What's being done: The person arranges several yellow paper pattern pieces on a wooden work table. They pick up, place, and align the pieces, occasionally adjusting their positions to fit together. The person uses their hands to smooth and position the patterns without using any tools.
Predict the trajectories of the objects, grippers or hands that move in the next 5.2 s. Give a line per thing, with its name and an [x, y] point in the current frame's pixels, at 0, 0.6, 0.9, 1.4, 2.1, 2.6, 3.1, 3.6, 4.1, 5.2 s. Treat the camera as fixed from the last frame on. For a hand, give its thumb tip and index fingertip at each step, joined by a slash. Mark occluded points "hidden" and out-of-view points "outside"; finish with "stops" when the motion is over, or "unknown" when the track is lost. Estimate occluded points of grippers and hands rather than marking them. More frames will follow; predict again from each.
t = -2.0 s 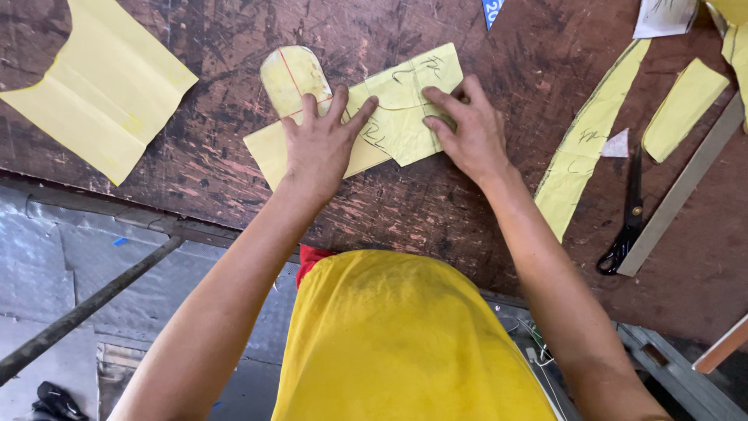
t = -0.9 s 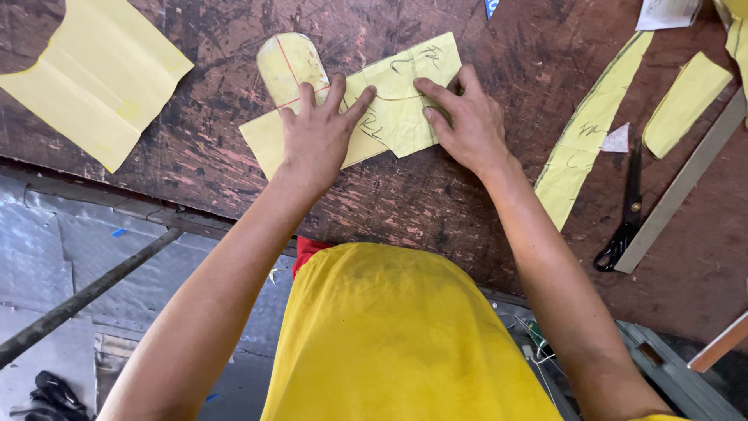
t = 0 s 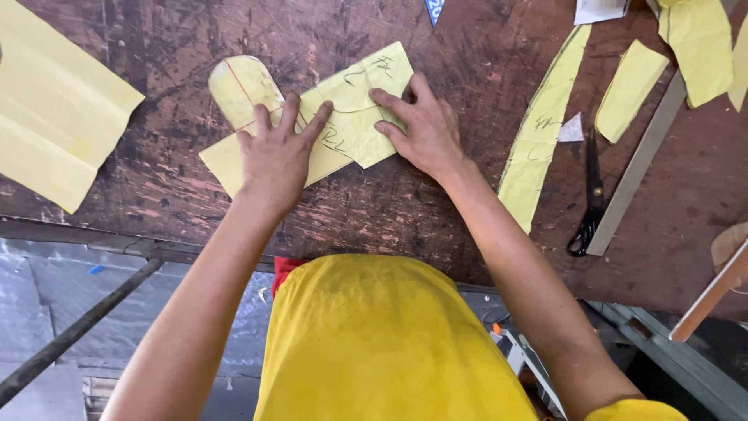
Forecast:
yellow pattern piece with one rounded corner, marked FR L: [369, 82] [369, 82] [369, 82] [369, 82] [369, 82] [369, 82] [368, 85] [371, 81] [407, 23] [408, 17]
left hand: [292, 153]/[328, 105] [334, 134]/[335, 97] [351, 145]/[351, 115] [350, 145]/[354, 113] [347, 145]/[350, 113] [343, 146]/[349, 113] [348, 144]/[347, 116] [348, 143]/[342, 119] [338, 142]/[340, 117] [341, 139]/[340, 114]
right hand: [377, 132]/[372, 98] [375, 134]/[370, 100] [377, 134]/[373, 101] [394, 118]/[393, 85] [360, 106]/[346, 77] [379, 119]/[369, 89] [384, 80]/[390, 39] [393, 61]/[394, 39] [439, 16]/outside [405, 118]/[412, 87]

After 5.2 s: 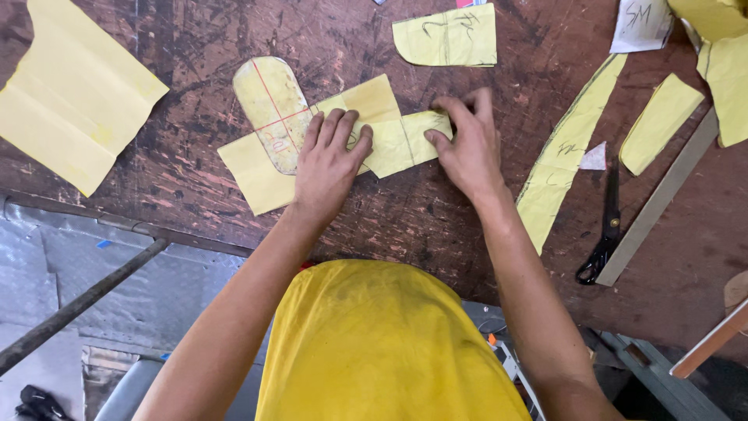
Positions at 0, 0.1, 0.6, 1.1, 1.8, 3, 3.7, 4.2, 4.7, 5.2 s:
left hand: [362, 153]/[364, 129] [361, 154]/[363, 129] [363, 152]/[364, 128] [344, 137]/[328, 94] [368, 147]/[352, 109] [374, 151]/[349, 108] [378, 157]/[343, 109] [378, 157]/[345, 108] [375, 158]/[341, 107] [374, 158]/[338, 107]
right hand: [430, 137]/[440, 106] [431, 131]/[442, 104] [429, 128]/[435, 106] [429, 129]/[436, 99] [410, 148]/[411, 121] [432, 148]/[441, 114] [437, 145]/[448, 112] [434, 147]/[434, 124] [433, 153]/[442, 116] [431, 151]/[442, 114]

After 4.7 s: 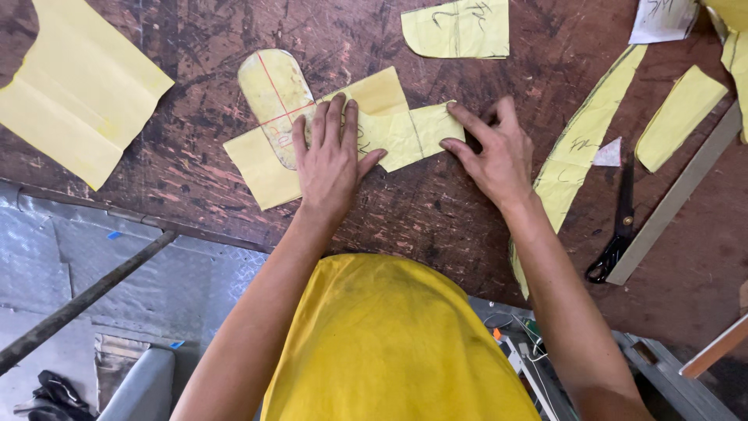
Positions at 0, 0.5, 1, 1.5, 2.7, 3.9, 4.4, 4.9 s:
left hand: [383, 152]/[348, 101] [382, 153]/[346, 100] [379, 155]/[342, 103] [377, 148]/[337, 101] [377, 159]/[332, 113] [365, 131]/[379, 55] stops
right hand: [443, 148]/[452, 110] [441, 146]/[453, 108] [441, 144]/[450, 103] [438, 143]/[442, 104] [389, 177]/[376, 147] [387, 160]/[374, 130] [392, 157]/[379, 127] [394, 154]/[379, 125]

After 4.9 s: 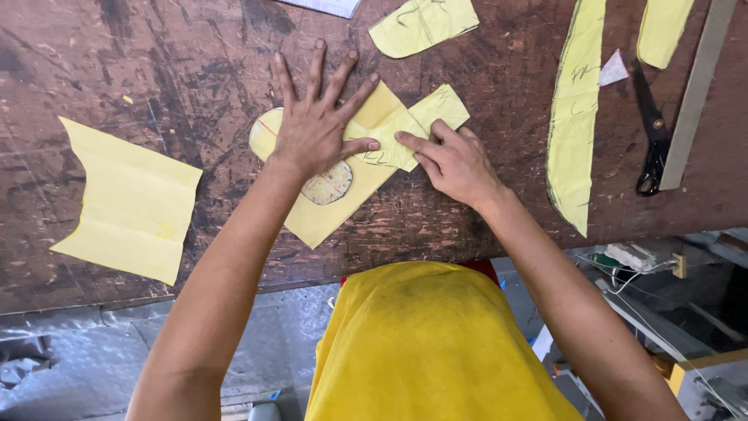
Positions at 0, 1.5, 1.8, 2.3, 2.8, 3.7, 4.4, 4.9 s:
left hand: [382, 150]/[377, 78] [390, 170]/[362, 149] [407, 166]/[369, 142] [410, 164]/[356, 137] [409, 162]/[345, 131] [389, 160]/[340, 128] [381, 163]/[344, 127] [383, 166]/[346, 126]
right hand: [419, 158]/[397, 136] [628, 178]/[627, 160] [640, 170]/[639, 160] [651, 168]/[648, 157] [568, 111]/[559, 104] [355, 108]/[344, 107] [363, 107]/[355, 107] [364, 116]/[351, 116]

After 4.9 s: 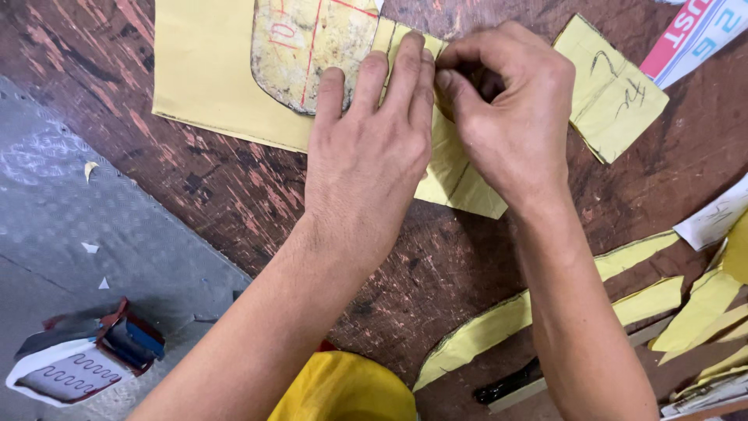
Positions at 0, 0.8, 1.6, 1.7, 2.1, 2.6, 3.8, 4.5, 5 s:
left hand: [388, 149]/[414, 51] [401, 162]/[411, 47] [404, 168]/[412, 41] [404, 167]/[411, 40] [405, 167]/[413, 42] [403, 167]/[413, 44] [418, 159]/[413, 54] [403, 169]/[408, 50] [397, 178]/[402, 56]
right hand: [451, 73]/[446, 51] [448, 95]/[442, 74] [449, 89]/[442, 72] [451, 92]/[443, 75] [456, 98]/[445, 82] [458, 107]/[445, 90] [494, 122]/[476, 99] [472, 111]/[465, 102] [441, 81]/[435, 73]

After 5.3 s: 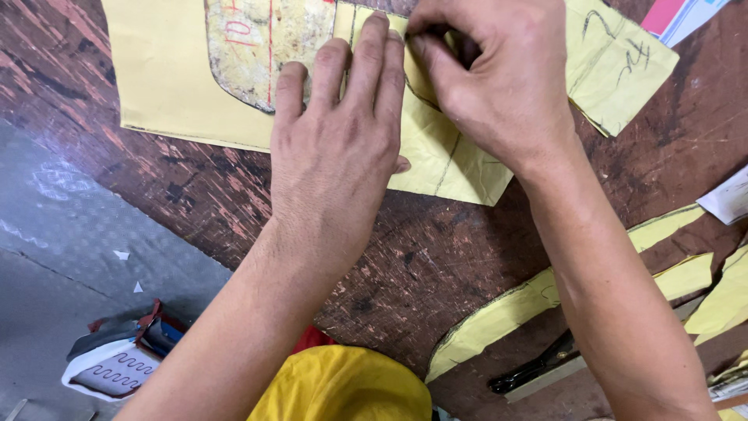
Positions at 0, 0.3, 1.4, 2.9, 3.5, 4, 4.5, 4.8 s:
left hand: [395, 170]/[386, 32] [394, 170]/[387, 35] [392, 159]/[375, 20] [386, 173]/[376, 40] [386, 174]/[374, 42] [386, 173]/[377, 43] [386, 164]/[377, 34] [386, 160]/[375, 28]
right hand: [429, 39]/[420, 32] [439, 26]/[425, 14] [429, 84]/[418, 66] [420, 60]/[413, 47] [433, 14]/[425, 9] [423, 41]/[409, 28] [428, 94]/[426, 85] [452, 111]/[446, 101]

